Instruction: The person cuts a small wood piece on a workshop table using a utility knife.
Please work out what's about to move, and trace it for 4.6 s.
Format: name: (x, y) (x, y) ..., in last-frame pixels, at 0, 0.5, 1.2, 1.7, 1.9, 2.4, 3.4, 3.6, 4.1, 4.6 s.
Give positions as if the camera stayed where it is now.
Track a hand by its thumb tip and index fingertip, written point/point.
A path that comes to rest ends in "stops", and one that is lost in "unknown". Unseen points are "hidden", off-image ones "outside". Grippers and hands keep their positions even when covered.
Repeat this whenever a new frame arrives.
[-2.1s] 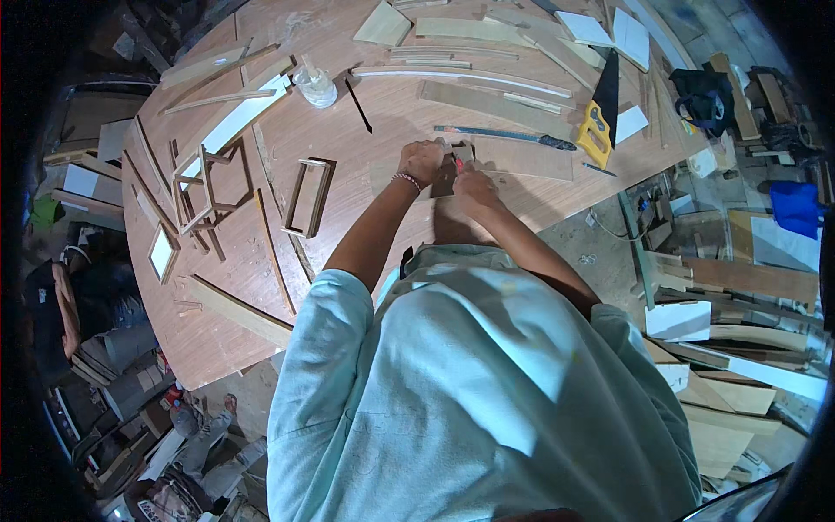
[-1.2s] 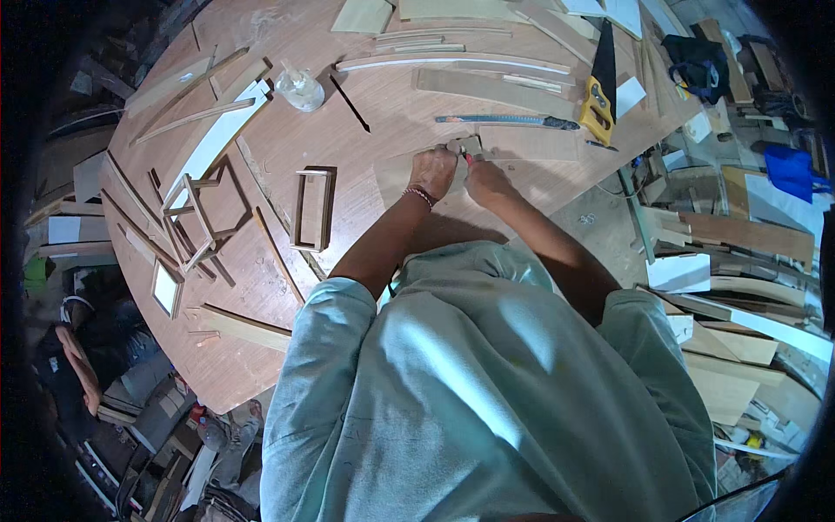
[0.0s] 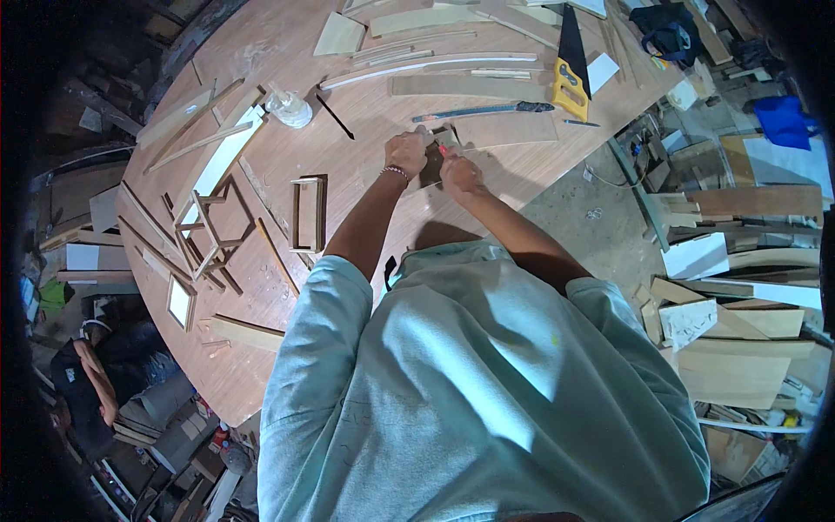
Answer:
red utility knife: (445, 151) (457, 152) (450, 164) (457, 168) (445, 153) (455, 171) (435, 146) (435, 144) (459, 166) (444, 150)

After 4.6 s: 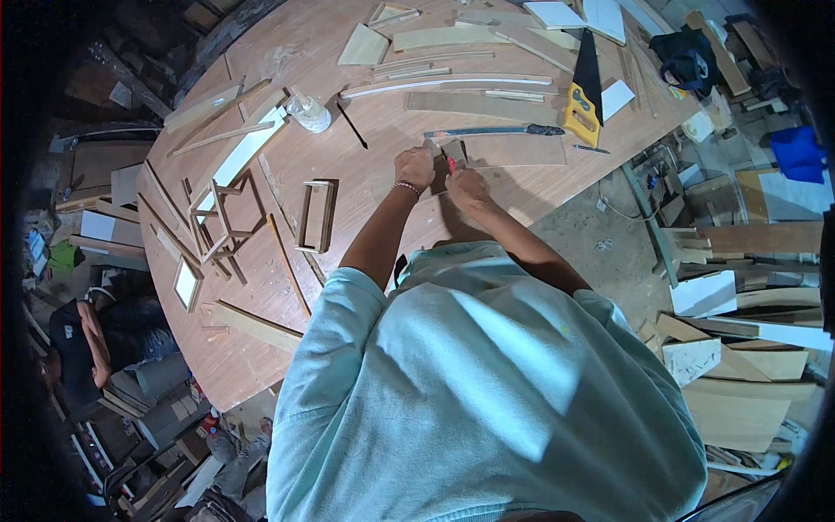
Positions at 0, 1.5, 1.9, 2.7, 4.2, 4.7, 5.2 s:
red utility knife: (453, 167) (456, 166) (448, 163) (475, 171) (488, 164) (483, 171) (460, 179)
small flat wood piece: (434, 147) (435, 145) (435, 150) (429, 148) (450, 156) (443, 170) (425, 165)
right hand: (448, 173)/(459, 173) (451, 178)/(460, 176) (447, 174)/(450, 175) (460, 169)/(472, 170) (468, 147)/(470, 150) (466, 144)/(467, 156) (453, 185)/(464, 183)

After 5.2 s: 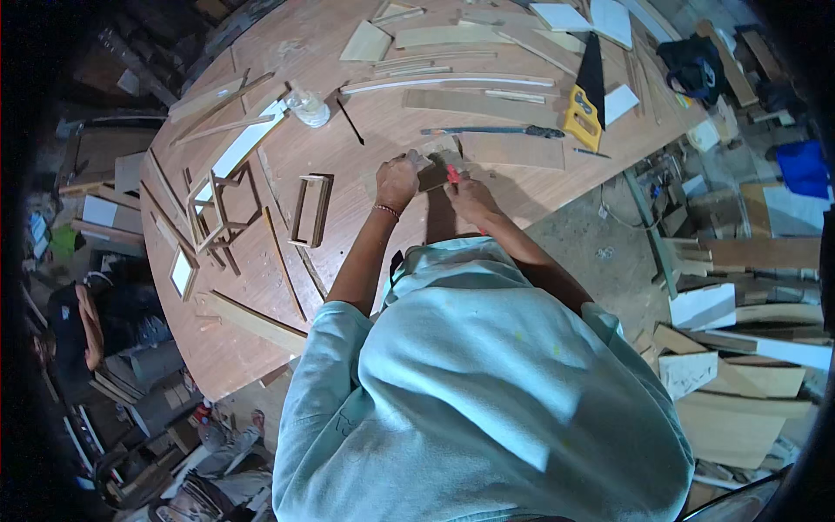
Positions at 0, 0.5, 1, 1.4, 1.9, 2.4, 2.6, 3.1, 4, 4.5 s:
left hand: (414, 168)/(413, 162) (414, 173)/(415, 164) (418, 173)/(416, 168) (420, 174)/(418, 169) (420, 174)/(417, 168) (428, 177)/(416, 167) (427, 177)/(416, 168) (421, 173)/(417, 166) stops
right hand: (447, 184)/(460, 183) (440, 193)/(453, 191) (441, 191)/(445, 192) (445, 198)/(452, 196) (440, 196)/(451, 195) (441, 194)/(452, 192) (440, 195)/(452, 193) (443, 191)/(449, 188) (444, 196)/(446, 197) (439, 191)/(450, 191)

